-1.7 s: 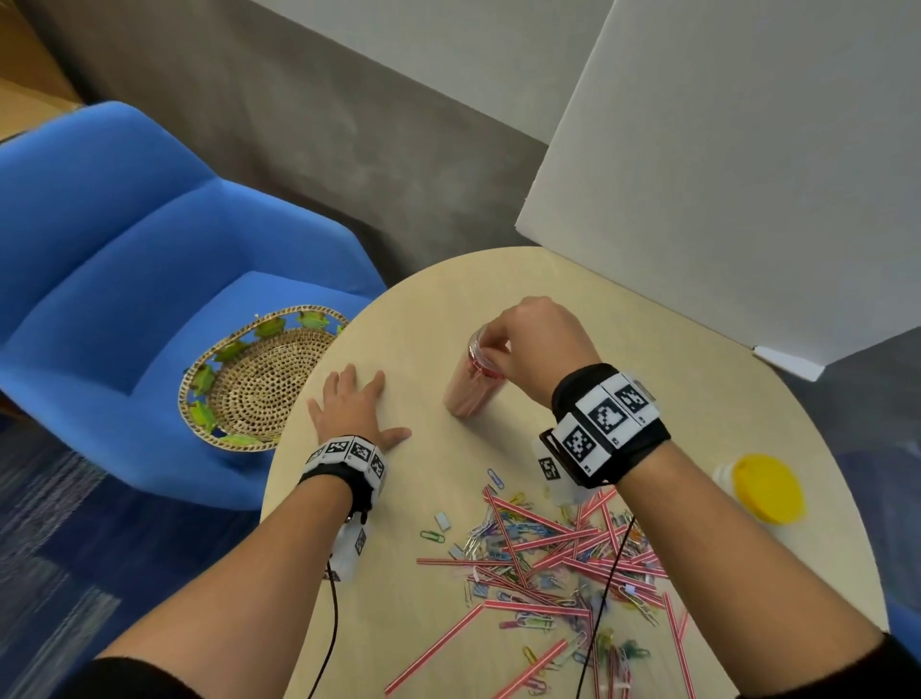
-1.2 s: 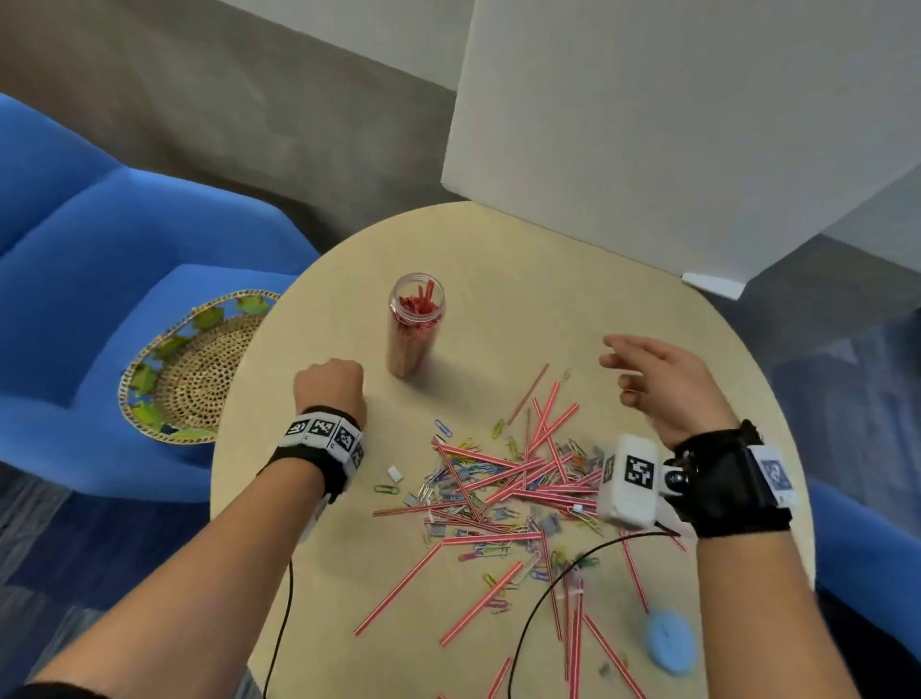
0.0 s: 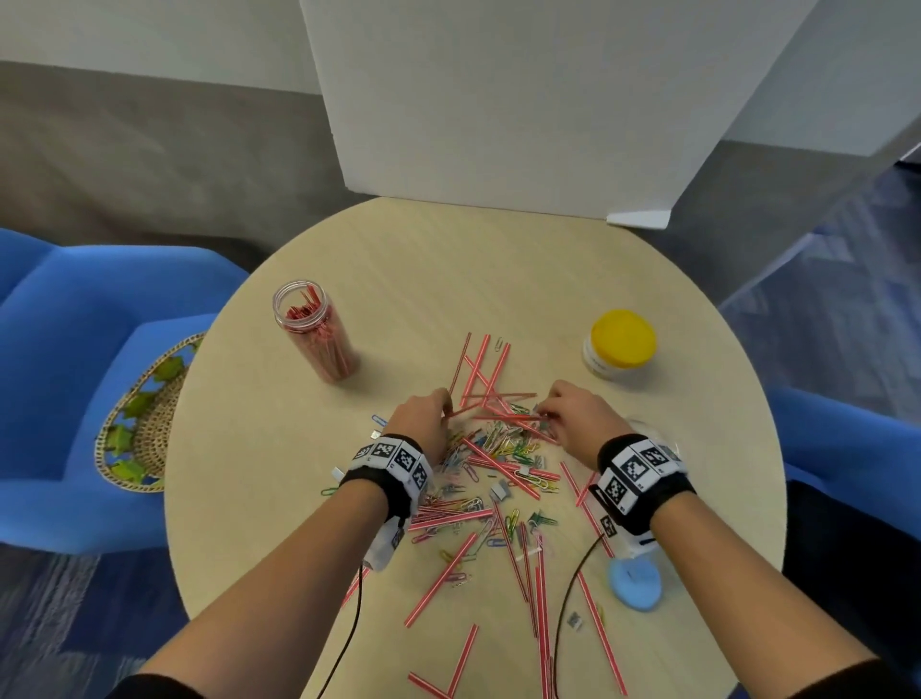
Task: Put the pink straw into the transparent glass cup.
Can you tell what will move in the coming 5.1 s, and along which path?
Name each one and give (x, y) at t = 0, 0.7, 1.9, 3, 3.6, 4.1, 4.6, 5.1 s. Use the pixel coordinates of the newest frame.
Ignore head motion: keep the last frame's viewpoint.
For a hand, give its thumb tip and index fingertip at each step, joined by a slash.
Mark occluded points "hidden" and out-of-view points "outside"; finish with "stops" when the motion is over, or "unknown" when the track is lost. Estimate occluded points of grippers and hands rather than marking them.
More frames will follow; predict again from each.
bunch of pink straws: hidden hidden (432, 465) (391, 483) (390, 484) (331, 455) (332, 472) (334, 480)
bunch of pink straws: hidden hidden (469, 475) (444, 486) (451, 479) (411, 568) (404, 551) (446, 426)
single pink straw: hidden hidden hidden (188, 622) (188, 622) (218, 658) (246, 693) outside
left hand: (446, 413)/(447, 408) (402, 440)/(420, 426) (419, 478)/(414, 483) (392, 498)/(372, 479) (373, 481)/(371, 476) (335, 460)/(341, 472) (347, 501)/(359, 474) (342, 499)/(353, 501)
right hand: (545, 417)/(533, 411) (542, 451)/(540, 455) (498, 474)/(507, 470) (470, 472)/(469, 466) (469, 485)/(474, 490) (429, 595)/(427, 583) (428, 539)/(417, 540) (426, 432)/(426, 454)

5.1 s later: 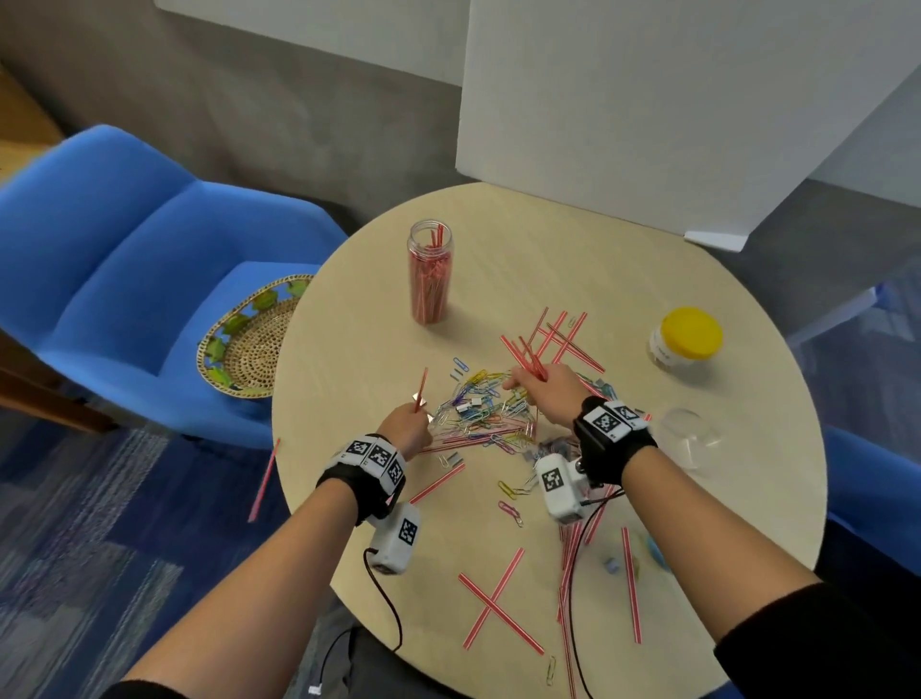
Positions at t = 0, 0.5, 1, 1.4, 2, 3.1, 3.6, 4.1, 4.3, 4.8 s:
bunch of pink straws: (419, 399) (389, 286) (394, 111) (423, 186) (431, 232) hidden hidden hidden hidden hidden
bunch of pink straws: (532, 363) (536, 320) (531, 227) (535, 206) (507, 160) (447, 190) (437, 208) (420, 229) (426, 233) hidden
single pink straw: hidden hidden hidden hidden (387, 261) (398, 289) (379, 296) (371, 170) (393, 179) (425, 205)
left hand: (424, 415)/(430, 422) (401, 287)/(404, 313) (401, 102)/(413, 137) (438, 182)/(435, 206) (438, 213)/(430, 207) (367, 295)/(373, 303) (350, 298)/(354, 302) (359, 167)/(344, 170) (381, 156)/(369, 153) (432, 210)/(425, 197)
right hand: (515, 364)/(508, 386) (508, 315)/(512, 342) (518, 190)/(526, 230) (518, 184)/(518, 220) (482, 151)/(488, 168) (446, 197)/(438, 209) (440, 216)/(440, 212) (422, 223)/(428, 217) (434, 211)/(437, 217) (481, 210)/(478, 217)

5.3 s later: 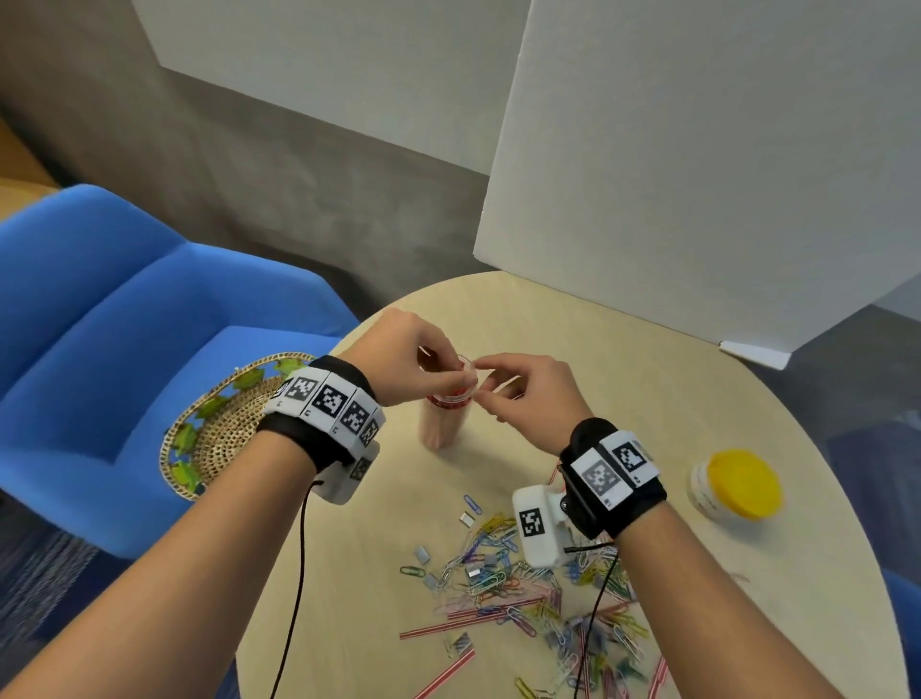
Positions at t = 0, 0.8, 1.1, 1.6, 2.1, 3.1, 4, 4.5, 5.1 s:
bunch of pink straws: hidden hidden hidden hidden hidden (469, 639) (510, 632) outside outside
bunch of pink straws: hidden hidden hidden hidden outside (610, 685) outside outside outside
left hand: (477, 373)/(460, 373) (397, 445)/(373, 417) (387, 478)/(347, 424) (389, 482)/(350, 432) (453, 631)/(414, 553) (440, 648)/(439, 624) (476, 673)/(485, 678) outside outside
right hand: (475, 390)/(472, 368) (446, 377)/(436, 379) (454, 352)/(448, 355) (427, 367)/(451, 402) (630, 618)/(660, 632) outside outside outside outside

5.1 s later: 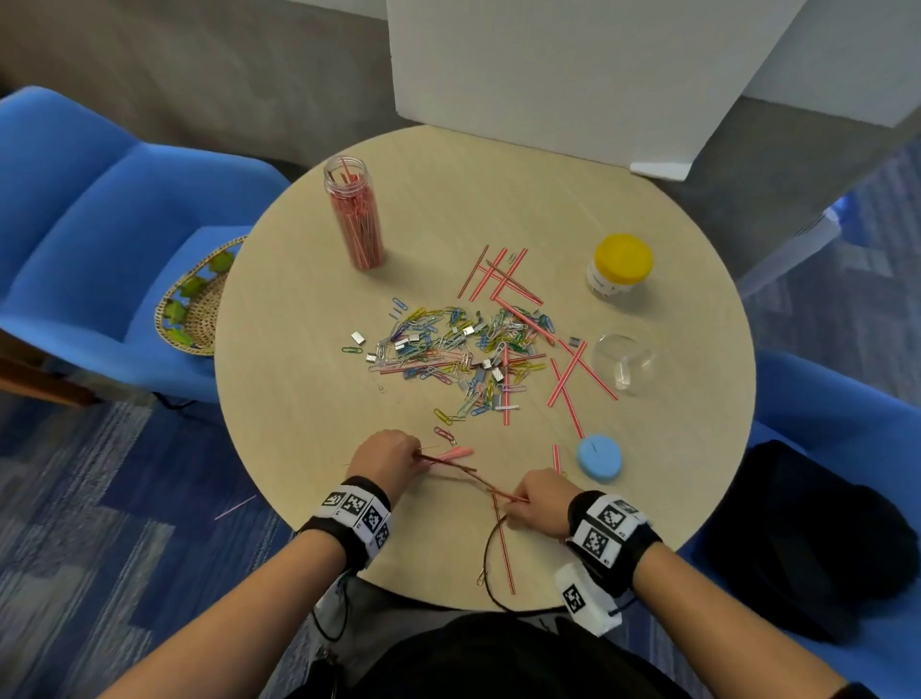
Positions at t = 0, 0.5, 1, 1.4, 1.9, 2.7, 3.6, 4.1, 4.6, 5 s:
bunch of pink straws: (436, 460) (434, 457) (464, 437) (519, 503) (513, 500) (420, 355) (434, 417) (438, 400) (445, 358) (496, 363)
bunch of pink straws: (504, 493) (542, 415) (574, 443) (563, 441) (590, 415) (610, 360) (565, 357) (543, 351) (570, 362) (529, 349)
left hand: (429, 455)/(416, 452) (414, 446)/(414, 445) (452, 444)/(466, 453) (515, 527)/(528, 511) (510, 505)/(500, 493) (426, 387)/(430, 376) (433, 426)/(425, 427) (437, 396)/(431, 408) (451, 353)/(460, 361) (505, 385)/(493, 394)
right hand: (504, 508)/(515, 522) (532, 435)/(544, 443) (574, 461)/(579, 480) (555, 470)/(562, 477) (565, 421)/(572, 437) (599, 356)/(589, 352) (549, 384)/(574, 385) (548, 379)/(553, 379) (554, 376)/(558, 386) (535, 374)/(542, 380)

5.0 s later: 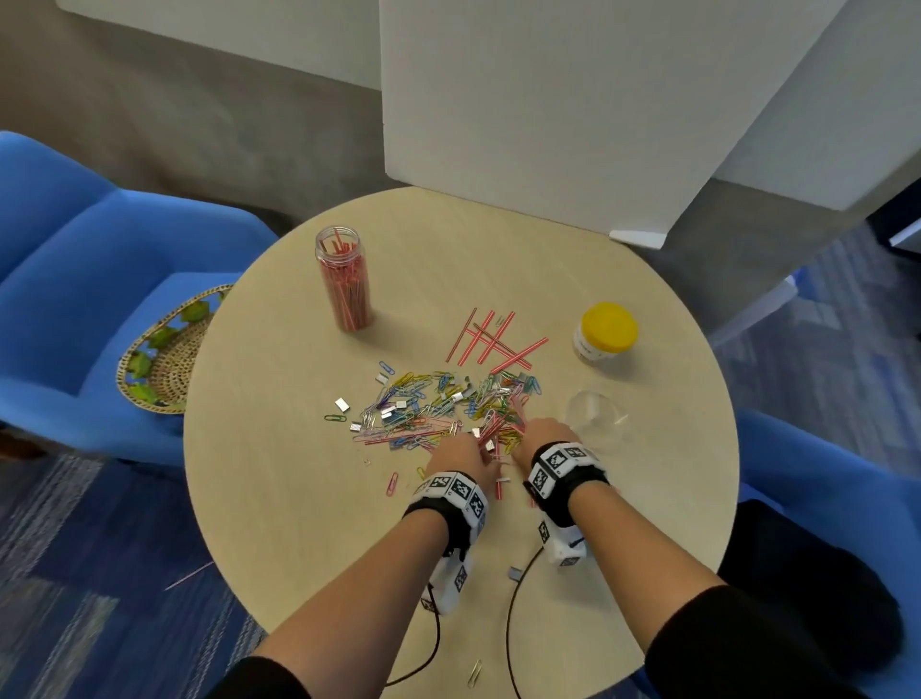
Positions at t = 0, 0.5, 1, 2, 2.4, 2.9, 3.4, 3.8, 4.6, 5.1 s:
bunch of pink straws: (486, 434) (495, 435) (481, 432) (487, 441) (490, 447) (469, 462) (403, 427) (390, 408) (377, 408) (379, 421)
bunch of pink straws: (520, 418) (524, 423) (518, 426) (548, 442) (561, 412) (553, 400) (484, 419) (505, 411) (513, 418) (502, 445)
left hand: (496, 458)/(484, 467) (509, 461)/(487, 469) (470, 436)/(458, 449) (465, 453)/(466, 459) (462, 457)/(464, 455) (457, 468)/(450, 454) (386, 432)/(392, 426) (388, 414)/(373, 418) (364, 429)/(383, 431) (395, 441)/(383, 433)
right hand: (526, 444)/(532, 450) (521, 439)/(537, 458) (518, 439)/(533, 432) (541, 438)/(534, 439) (543, 394)/(549, 417) (534, 403)/(523, 410) (496, 425)/(500, 425) (499, 428)/(511, 434) (505, 429)/(522, 445) (482, 462)/(485, 477)

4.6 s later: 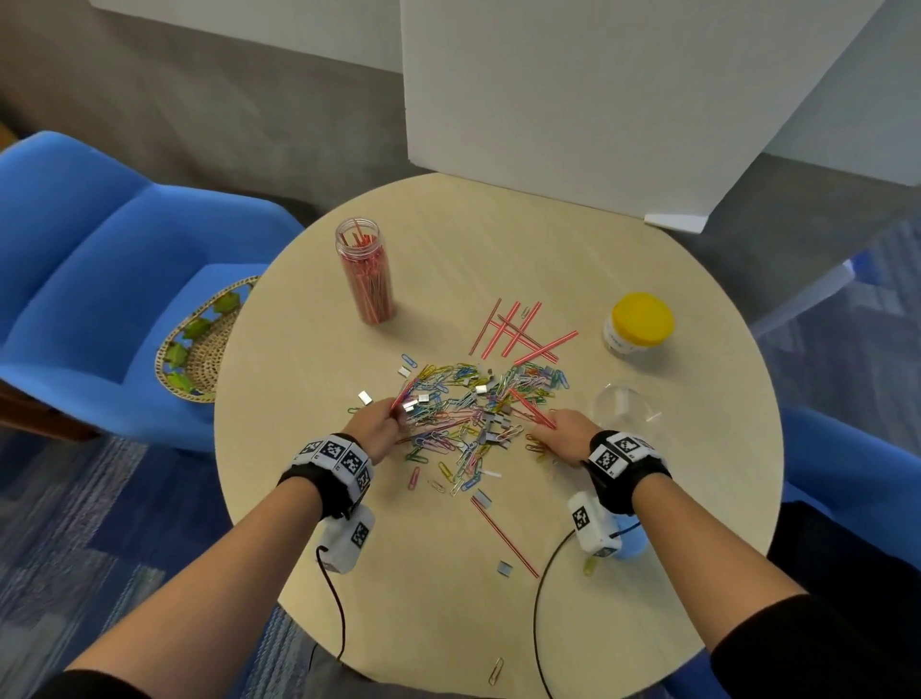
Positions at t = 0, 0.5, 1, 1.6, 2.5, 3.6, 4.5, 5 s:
bunch of pink straws: (399, 402) (402, 414) (411, 422) (419, 422) (273, 211) (363, 245) (370, 250) (370, 250)
bunch of pink straws: (538, 414) (526, 442) (474, 482) (485, 486) (513, 281) (463, 206) (459, 148) (398, 114)
left hand: (386, 423)/(404, 426) (417, 435)/(406, 426) (405, 432)/(401, 432) (401, 428)/(397, 419) (297, 212)/(268, 223) (358, 200)/(344, 213) (359, 217)/(357, 218) (315, 247)/(330, 211)
right hand: (530, 425)/(547, 442) (505, 459)/(508, 474) (477, 529)/(500, 513) (480, 501)/(501, 516) (491, 240)/(503, 268) (442, 168)/(449, 200) (435, 118)/(439, 166) (362, 88)/(372, 129)

